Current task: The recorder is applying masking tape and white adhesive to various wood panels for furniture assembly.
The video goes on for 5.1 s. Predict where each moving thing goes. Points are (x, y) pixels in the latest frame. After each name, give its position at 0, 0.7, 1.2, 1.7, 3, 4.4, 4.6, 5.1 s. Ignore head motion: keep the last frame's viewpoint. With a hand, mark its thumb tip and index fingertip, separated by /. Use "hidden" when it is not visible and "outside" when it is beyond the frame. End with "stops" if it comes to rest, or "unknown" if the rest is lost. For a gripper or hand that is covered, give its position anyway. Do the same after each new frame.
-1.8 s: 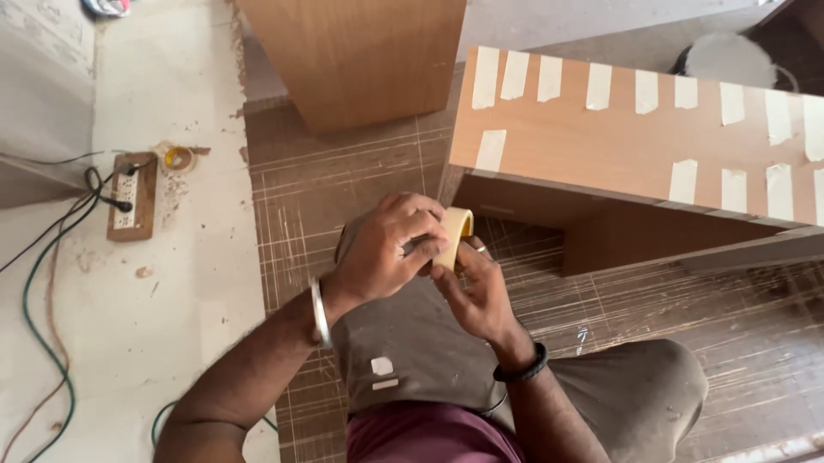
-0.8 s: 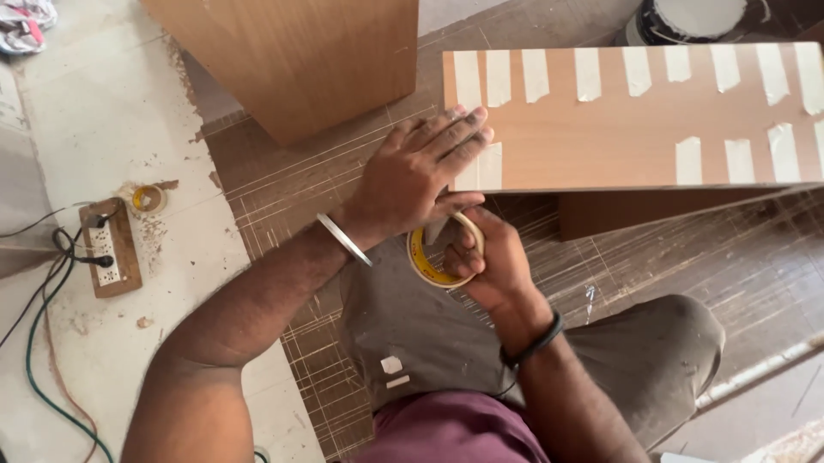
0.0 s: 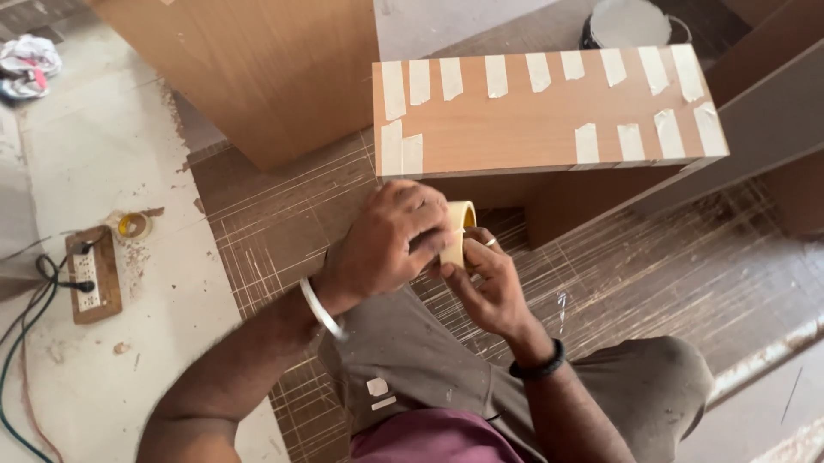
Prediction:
masking tape roll with yellow core: (457, 234) (463, 238) (467, 240) (458, 230) hidden (474, 242) (466, 232) (478, 260)
left hand: (451, 237)/(443, 222) (448, 181)/(459, 156) (469, 240)/(463, 203) (498, 191)/(484, 126) (509, 203)/(519, 152) (473, 174)/(462, 173) (493, 160)/(489, 140) (524, 200)/(542, 178)
right hand: (444, 264)/(439, 263) (442, 197)/(439, 221) (460, 263)/(445, 253) (468, 216)/(451, 236) (500, 208)/(487, 219) (472, 259)/(452, 268) (478, 226)/(460, 248) (503, 218)/(488, 231)

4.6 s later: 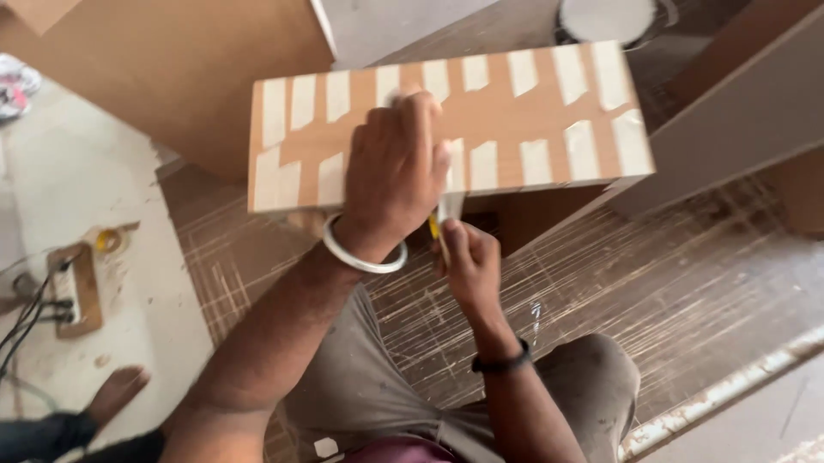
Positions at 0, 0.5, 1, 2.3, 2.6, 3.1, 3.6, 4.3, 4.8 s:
masking tape roll with yellow core: (439, 231) (460, 263) outside hidden hidden hidden outside outside outside
left hand: (440, 138)/(431, 113) (495, 185)/(511, 154) (527, 250)/(517, 181) (505, 84)/(478, 113) outside/(514, 23) outside outside outside outside
right hand: (452, 222)/(436, 250) (487, 209)/(468, 227) outside/(753, 393) unknown

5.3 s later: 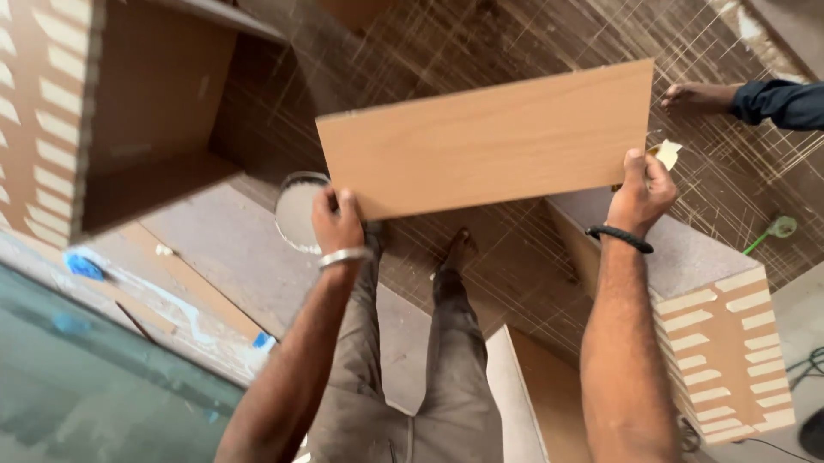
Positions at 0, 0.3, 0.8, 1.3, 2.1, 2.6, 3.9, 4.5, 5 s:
masking tape roll with yellow core: (664, 158) (617, 211) (591, 230) (584, 233) (585, 226) (574, 242) hidden (469, 302) (471, 287)
light wood-grain laminate panel: (489, 141) (460, 140) (452, 163) (449, 169) (428, 186) (404, 211) stops
left hand: (348, 193)/(344, 189) (320, 143)/(315, 138) (324, 164)/(296, 137) (326, 189)/(323, 159) (305, 172)/(301, 150) (317, 186)/(306, 151) (460, 217)/(471, 210) (474, 281)/(476, 271) (496, 259)/(515, 238)
right hand: (636, 150)/(626, 156) (590, 201)/(583, 203) (556, 226)/(574, 219) (533, 239)/(560, 224) (531, 231)/(546, 215) (520, 244)/(533, 229) (454, 183)/(452, 192) (458, 325)/(451, 296) (473, 216)/(465, 221)

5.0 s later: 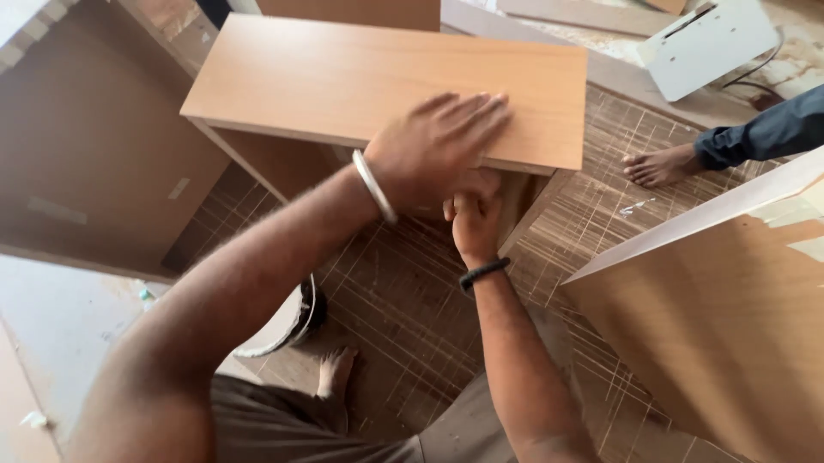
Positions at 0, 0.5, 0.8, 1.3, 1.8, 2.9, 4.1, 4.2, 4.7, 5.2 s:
masking tape roll with yellow core: (459, 228) (462, 233) (477, 209) (483, 205) (505, 215) (447, 266) (545, 238) (547, 234) (547, 224) (547, 228)
left hand: (490, 187)/(506, 107) (479, 172)/(487, 123) (489, 158)/(478, 154) (481, 157)/(516, 117) (497, 217)/(502, 173) (520, 192)/(547, 114) (554, 114)/(559, 106) (554, 113)/(554, 112) (520, 168)/(523, 158) (517, 185)/(511, 179)
right hand: (461, 177)/(452, 200) (452, 239)/(441, 236) (468, 237)/(454, 222) (477, 183)/(463, 205) (493, 237)/(480, 225) (479, 225)/(473, 234) (534, 227)/(536, 222) (531, 223)/(537, 219) (516, 223)/(534, 215) (511, 223)/(528, 216)

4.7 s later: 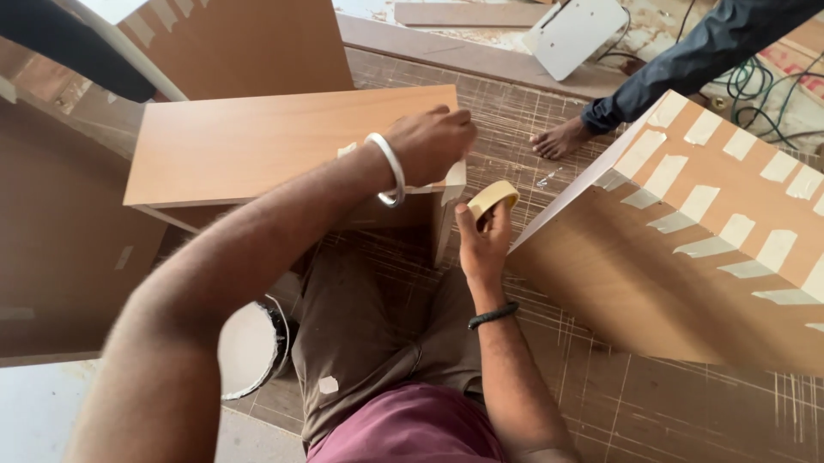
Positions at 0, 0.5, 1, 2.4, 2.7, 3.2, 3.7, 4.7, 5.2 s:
masking tape roll with yellow core: (491, 202) (490, 205) (506, 224) (476, 249) (472, 270) (480, 265) (384, 262) (354, 252) (273, 258)
left hand: (456, 155)/(457, 145) (455, 171)/(449, 166) (466, 228)/(466, 214) (477, 182)/(462, 125) (484, 224)/(484, 168) (465, 225)/(471, 166) (379, 267)/(378, 256) (377, 174)/(379, 145) (259, 265)/(254, 257)
right hand: (463, 206)/(478, 196) (457, 207)/(472, 198) (473, 236)/(487, 220) (471, 227)/(465, 229) (470, 248)/(469, 245) (478, 251)/(479, 252) (376, 282)/(374, 268) (361, 221)/(366, 237) (261, 283)/(256, 274)

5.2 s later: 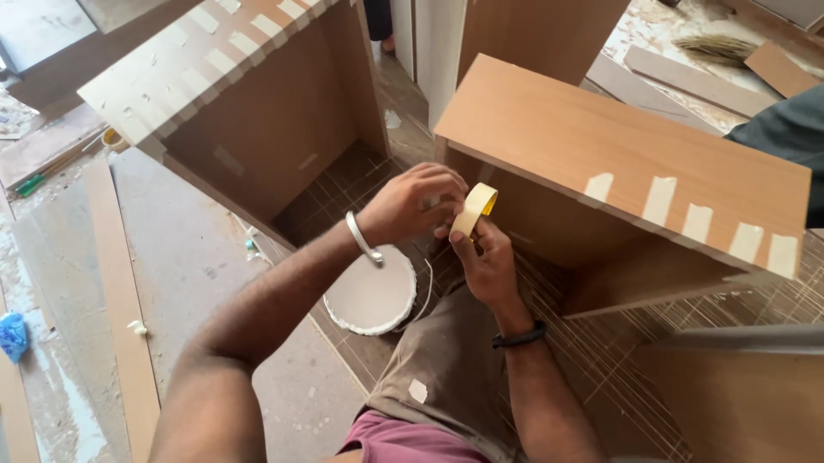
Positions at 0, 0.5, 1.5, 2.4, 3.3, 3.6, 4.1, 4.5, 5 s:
masking tape roll with yellow core: (474, 212) (474, 208) (474, 166) (464, 170) (476, 200) (474, 216) (504, 241) (510, 251) (524, 270)
left hand: (458, 212)/(456, 203) (446, 148)/(447, 131) (469, 118)/(466, 115) (471, 133)/(484, 102) (495, 127)/(486, 120) (505, 137)/(502, 129) (467, 236)/(515, 188) (456, 83)/(465, 89) (486, 255)/(496, 243)
right hand: (455, 228)/(447, 218) (454, 226)/(450, 219) (455, 179)/(446, 189) (466, 146)/(462, 160) (457, 207)/(446, 210) (474, 201)/(466, 220) (488, 254)/(488, 239) (486, 277)/(478, 268) (503, 300)/(504, 296)

